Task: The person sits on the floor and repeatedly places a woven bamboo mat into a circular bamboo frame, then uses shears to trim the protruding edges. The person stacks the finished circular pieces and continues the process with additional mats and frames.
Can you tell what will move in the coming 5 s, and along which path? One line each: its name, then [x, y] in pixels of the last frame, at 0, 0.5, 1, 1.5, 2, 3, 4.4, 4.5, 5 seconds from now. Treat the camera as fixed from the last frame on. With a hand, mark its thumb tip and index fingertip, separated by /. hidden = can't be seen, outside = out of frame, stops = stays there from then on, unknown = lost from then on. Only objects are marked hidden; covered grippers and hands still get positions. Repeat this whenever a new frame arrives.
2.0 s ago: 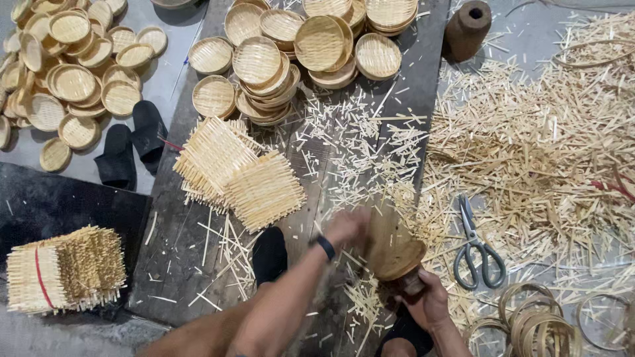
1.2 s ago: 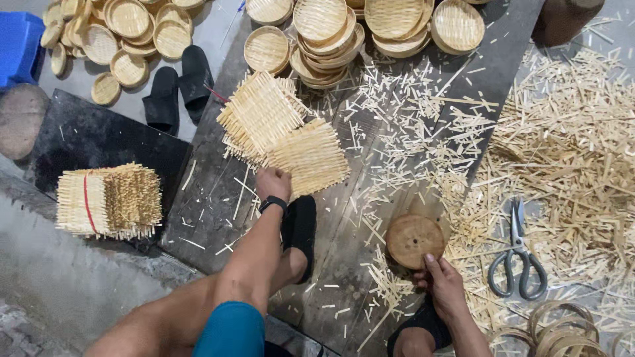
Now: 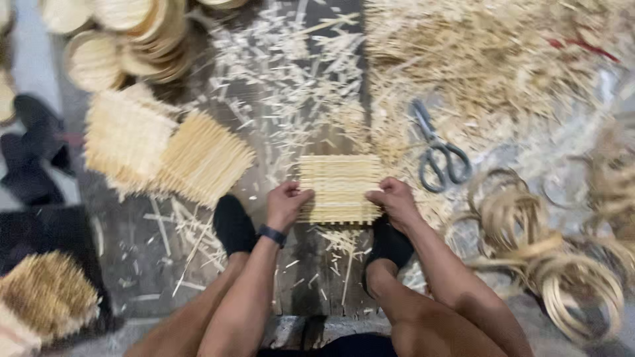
woven bamboo mat: [339, 188] [353, 186] stops
thin bamboo ring: hidden [543, 257] [499, 218] [328, 221] [344, 277] [386, 229] [501, 269] [498, 270] [522, 225]
left hand: [311, 193]/[304, 187] [281, 188]/[276, 180] [382, 190]/[395, 174] [318, 191]/[337, 205] [302, 193]/[340, 227] [328, 174]/[336, 172] [315, 177]/[316, 177] [317, 179]/[317, 179] [369, 195]/[372, 184]
right hand: [366, 194]/[375, 189] [550, 243]/[566, 244] [569, 216]/[544, 219] [414, 213]/[418, 163] [322, 266]/[329, 240] [411, 206]/[412, 194] [453, 273]/[469, 273] [466, 270]/[469, 269] [535, 237]/[527, 227]

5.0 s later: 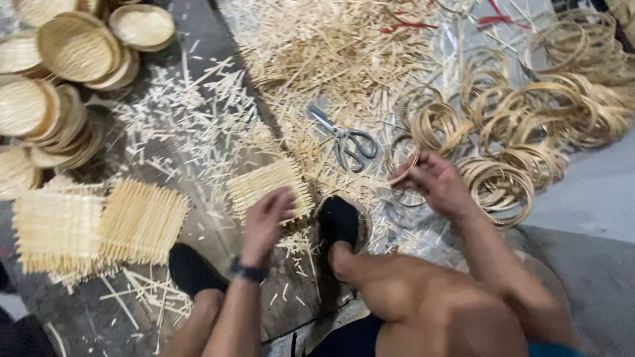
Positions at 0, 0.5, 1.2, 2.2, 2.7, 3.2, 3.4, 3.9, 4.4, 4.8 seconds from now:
thin bamboo ring: [402, 167] [343, 152] [306, 170] [284, 208] [248, 198] [267, 205] [260, 187] [275, 193] [273, 189] [276, 196]
left hand: [286, 197]/[288, 189] [305, 182]/[311, 166] [279, 170]/[286, 160] [232, 177]/[280, 210] [183, 193]/[199, 200] [220, 180]/[224, 197] [221, 184]/[223, 192] [247, 201]/[242, 199] [245, 199]/[240, 197] [249, 199]/[245, 200]
right hand: [413, 170]/[406, 166] [364, 162]/[356, 158] [349, 168]/[350, 160] [301, 210]/[283, 201] [282, 154]/[274, 170] [275, 157]/[283, 174] [287, 173]/[288, 170] [297, 181]/[298, 175] [295, 177]/[297, 171] [298, 184]/[301, 179]

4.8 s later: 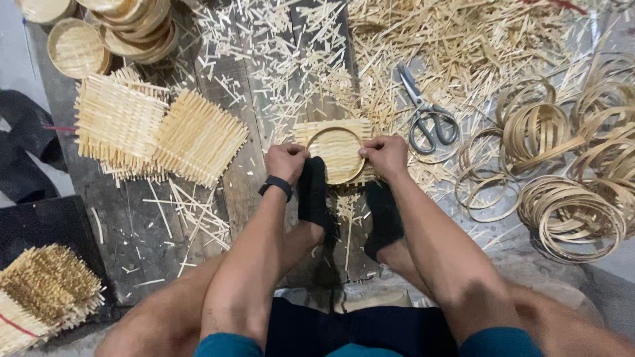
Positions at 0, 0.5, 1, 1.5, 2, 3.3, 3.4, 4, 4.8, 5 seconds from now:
round wooden mold with block handle: hidden hidden hidden hidden hidden [331, 164] [330, 162] [341, 149] stops
woven bamboo mat: [333, 152] [339, 147] [349, 150] [345, 158] [340, 158] [334, 157] [334, 153] [343, 143] stops
thin bamboo ring: [334, 156] [339, 153] [347, 156] [345, 159] [340, 159] [333, 160] [333, 157] [341, 147] stops
grey-handled metal shears: [425, 111] [425, 111] [425, 111] [425, 111] [425, 111] [425, 111] [425, 111] [430, 112] [388, 138] [399, 137]
left hand: [307, 150]/[302, 149] [315, 135]/[309, 129] [344, 125]/[341, 125] [343, 129]/[338, 134] [339, 127]/[335, 128] [332, 194]/[332, 179] [331, 185]/[322, 162] [346, 165]/[346, 136] [361, 158]/[353, 134] [361, 163]/[352, 139]
right hand: [361, 152]/[366, 147] [369, 142]/[372, 145] [343, 179]/[342, 191] [362, 138]/[367, 151] [364, 133]/[369, 137] [426, 184]/[430, 174] [424, 181]/[425, 175] [432, 151]/[450, 132] [399, 159]/[414, 145] [413, 151]/[420, 141]

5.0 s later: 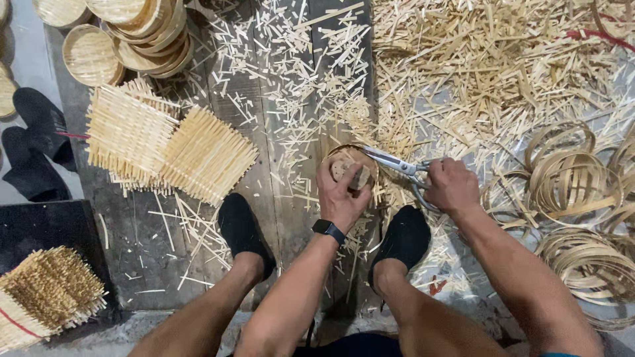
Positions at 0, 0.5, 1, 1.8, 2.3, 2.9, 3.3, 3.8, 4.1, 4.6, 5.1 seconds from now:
round wooden mold with block handle: [349, 172] [352, 171] [353, 171] [349, 173] [351, 174] [351, 176] [354, 174] [352, 180] [349, 180] [362, 186] [366, 152]
woven bamboo mat: [350, 166] [353, 168] [351, 168] [351, 170] [355, 171] [357, 173] [357, 174] [355, 179] [354, 178] [370, 171] [373, 166]
thin bamboo ring: [350, 170] [353, 171] [351, 170] [352, 172] [355, 173] [357, 174] [357, 175] [355, 179] [354, 178] [370, 171] [374, 164]
grey-handled metal shears: [409, 171] [401, 164] [397, 161] [401, 166] [401, 167] [410, 167] [406, 165] [398, 168] [417, 160] [464, 135] [464, 135]
left hand: [366, 189]/[359, 165] [354, 196]/[364, 174] [359, 191]/[345, 157] [362, 194]/[362, 169] [364, 197]/[368, 175] [362, 188]/[337, 165] [350, 190]/[346, 160] [343, 196]/[353, 166] [344, 200]/[350, 161] [359, 159]/[357, 153] [342, 157]/[354, 153]
right hand: [424, 180]/[434, 169] [408, 177]/[430, 162] [408, 176]/[423, 161] [412, 182]/[431, 168] [416, 177]/[429, 169] [420, 180]/[438, 174] [420, 178]/[440, 167] [408, 183]/[428, 166] [424, 174]/[437, 175] [377, 174]/[381, 172] [393, 160]/[389, 163]

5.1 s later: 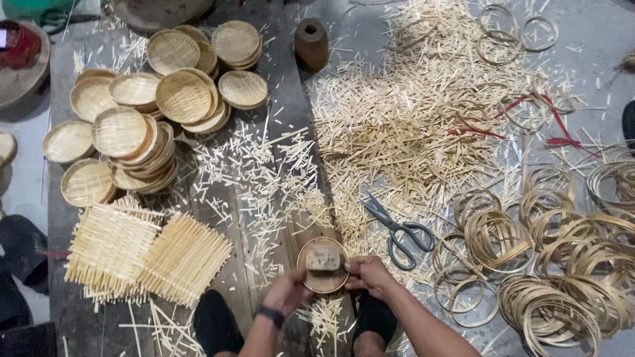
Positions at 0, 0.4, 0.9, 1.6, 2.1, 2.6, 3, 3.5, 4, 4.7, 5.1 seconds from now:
round wooden mold with block handle: [323, 263] [322, 269] [319, 264] [332, 265] [343, 281] [325, 273] [309, 267] [304, 263] hidden hidden hidden
woven bamboo mat: [323, 268] [323, 273] [319, 269] [329, 260] [311, 272] [174, 93] [209, 149] stops
thin bamboo ring: [323, 266] [323, 271] [319, 267] [329, 260] [311, 272] [174, 93] [209, 149] stops
woven bamboo mat: [185, 260] [185, 260] [185, 260] [185, 260] [185, 260] [185, 260] [185, 260] [159, 276] [295, 271] [314, 264] [309, 270]
left hand: [303, 271]/[313, 266] [312, 288]/[309, 283] [309, 282]/[305, 272] [313, 253]/[318, 256] [289, 249]/[293, 261] [292, 259]/[287, 233] [231, 274]/[221, 276] [168, 295]/[163, 301] [274, 273]/[262, 264] [288, 275]/[272, 265] [261, 274]/[251, 267]
right hand: [347, 264]/[344, 268] [344, 267]/[344, 270] [343, 270]/[343, 274] [325, 274]/[340, 266] [346, 280]/[343, 273] [352, 277]/[340, 268] [329, 272]/[330, 273] [340, 269]/[339, 275] [331, 262]/[335, 262] [371, 249]/[376, 240] [455, 268]/[465, 263]

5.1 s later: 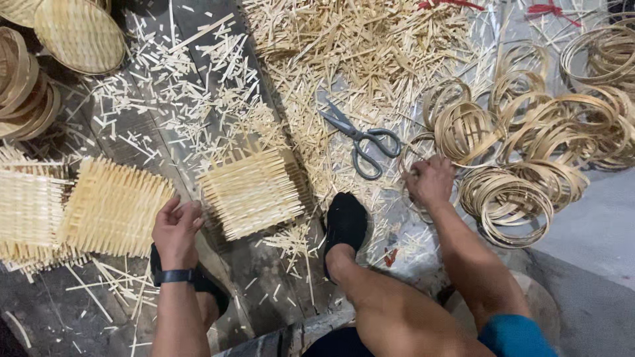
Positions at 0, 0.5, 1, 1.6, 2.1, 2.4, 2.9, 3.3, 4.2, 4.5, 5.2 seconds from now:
woven bamboo mat: [251, 192] [251, 192] [251, 192] [251, 192] [251, 192] [251, 192] [243, 197] [249, 189] [250, 183] [264, 180] [270, 181]
thin bamboo ring: [425, 164] [375, 193] [281, 249] [225, 231] [256, 247] [239, 206] [245, 201] [250, 193] [253, 196] [263, 192] [269, 190]
left hand: [194, 205]/[181, 197] [203, 205]/[195, 190] [242, 205]/[290, 195] [164, 219]/[184, 227] [212, 202]/[206, 222] [197, 200]/[199, 195] [217, 206]/[210, 201] [222, 198]/[216, 195] [227, 190]/[218, 185] [243, 166]/[243, 162] [246, 163]/[249, 161]
right hand: [407, 176]/[416, 170] [426, 159]/[429, 150] [307, 248]/[295, 240] [264, 203]/[257, 210] [264, 197]/[288, 216] [267, 194]/[270, 194] [268, 186]/[271, 180] [271, 183]/[274, 178] [277, 176]/[283, 173] [265, 208]/[269, 222] [269, 213]/[277, 224]

